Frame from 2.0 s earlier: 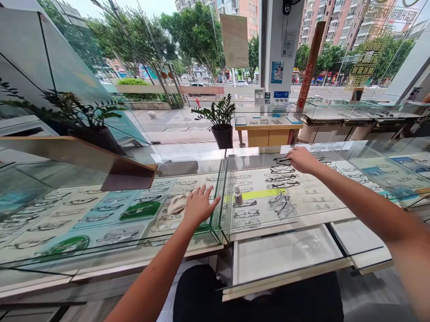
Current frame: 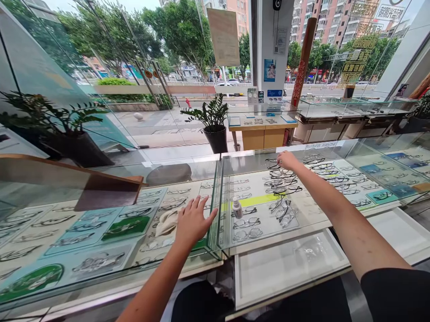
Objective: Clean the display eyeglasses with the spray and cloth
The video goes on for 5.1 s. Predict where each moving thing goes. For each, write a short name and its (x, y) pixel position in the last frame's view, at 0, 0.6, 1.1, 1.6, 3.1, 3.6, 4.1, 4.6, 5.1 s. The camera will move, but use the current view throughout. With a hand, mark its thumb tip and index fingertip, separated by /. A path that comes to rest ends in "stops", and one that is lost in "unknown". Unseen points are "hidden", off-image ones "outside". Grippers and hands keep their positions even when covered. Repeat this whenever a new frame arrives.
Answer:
left hand: (214, 208)/(207, 197) (215, 208)/(207, 197) (214, 208)/(207, 197) (214, 208)/(207, 197) (212, 208)/(206, 198) (207, 211)/(201, 200) stops
right hand: (278, 164)/(278, 165) (281, 164)/(278, 165) (283, 164)/(277, 164) (283, 164)/(276, 163) (280, 165)/(279, 167) (279, 176)/(280, 178) (280, 173)/(277, 174) (280, 172)/(278, 173) (280, 195)/(284, 192)

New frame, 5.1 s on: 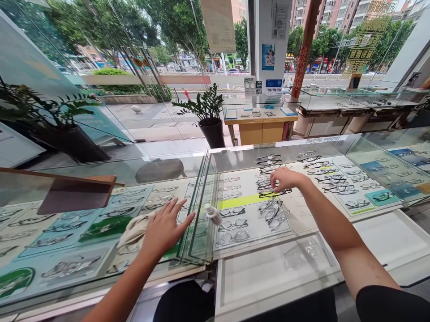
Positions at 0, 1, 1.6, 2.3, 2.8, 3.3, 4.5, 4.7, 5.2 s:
black-framed eyeglasses: (308, 156) (308, 156) (306, 156) (289, 157) (294, 157) stops
dark-rimmed eyeglasses: hidden hidden hidden hidden (317, 167) (316, 167) (298, 166) stops
right hand: (271, 195)/(276, 192) (316, 156)/(311, 155) (307, 158)/(303, 155) (293, 158)/(291, 154) (310, 158)/(307, 155) (319, 171)/(313, 164) (316, 169)/(312, 163) (334, 181)/(323, 169) (334, 185)/(326, 178)

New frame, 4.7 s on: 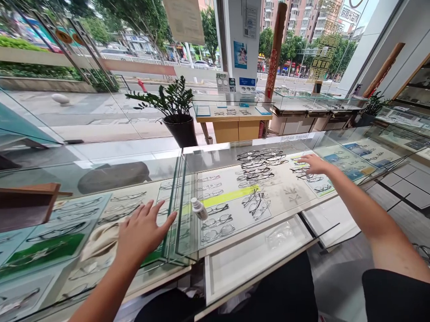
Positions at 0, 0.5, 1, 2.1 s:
dark-rimmed eyeglasses: (300, 170) (300, 171) (282, 170) (281, 165)
right hand: (305, 171)/(296, 162) (304, 175)/(298, 169) (289, 172)/(282, 167) (270, 222)/(272, 223)

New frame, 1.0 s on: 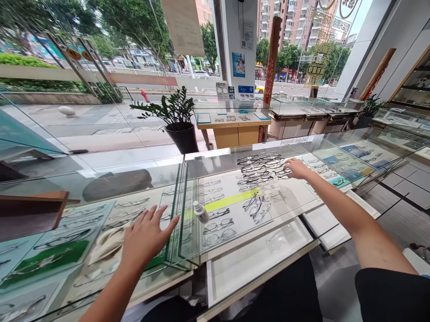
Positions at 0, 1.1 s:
right hand: (289, 175)/(282, 171) (271, 225)/(274, 226)

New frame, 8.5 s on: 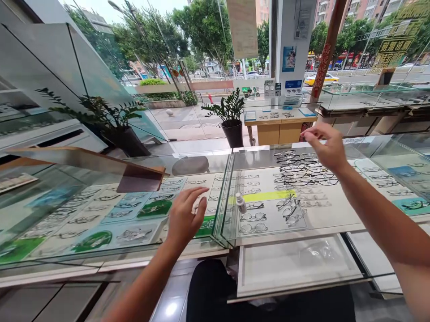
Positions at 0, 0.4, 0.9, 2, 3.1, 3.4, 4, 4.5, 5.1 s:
left hand: (206, 199)/(207, 191) (211, 201)/(209, 198) (211, 203)/(209, 199) (215, 197)/(213, 191) stops
right hand: (302, 134)/(297, 135) (287, 151)/(285, 158) (285, 152)/(286, 157) (288, 260)/(303, 265) (302, 210)/(299, 208) (301, 214)/(292, 203) (297, 216)/(293, 209) (297, 219)/(293, 214) (297, 218)/(294, 218)

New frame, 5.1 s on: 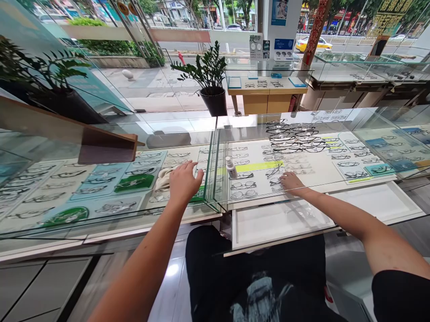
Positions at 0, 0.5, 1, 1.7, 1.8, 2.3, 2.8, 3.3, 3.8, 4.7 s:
thin wire-framed eyeglasses: (278, 185) (279, 184) (280, 219) (255, 145) stops
thin metal-framed eyeglasses: (273, 175) (273, 175) (273, 175) (273, 175) (273, 175) (273, 175) (273, 175) (273, 175) (276, 172) (281, 208)
right hand: (284, 185)/(281, 186) (286, 182)/(281, 183) (291, 212)/(287, 219) (261, 144)/(261, 149) (262, 144)/(261, 149) (260, 148)/(259, 150) (260, 149)/(257, 147) (278, 215)/(285, 221) (280, 171)/(277, 168) (287, 203)/(285, 208)

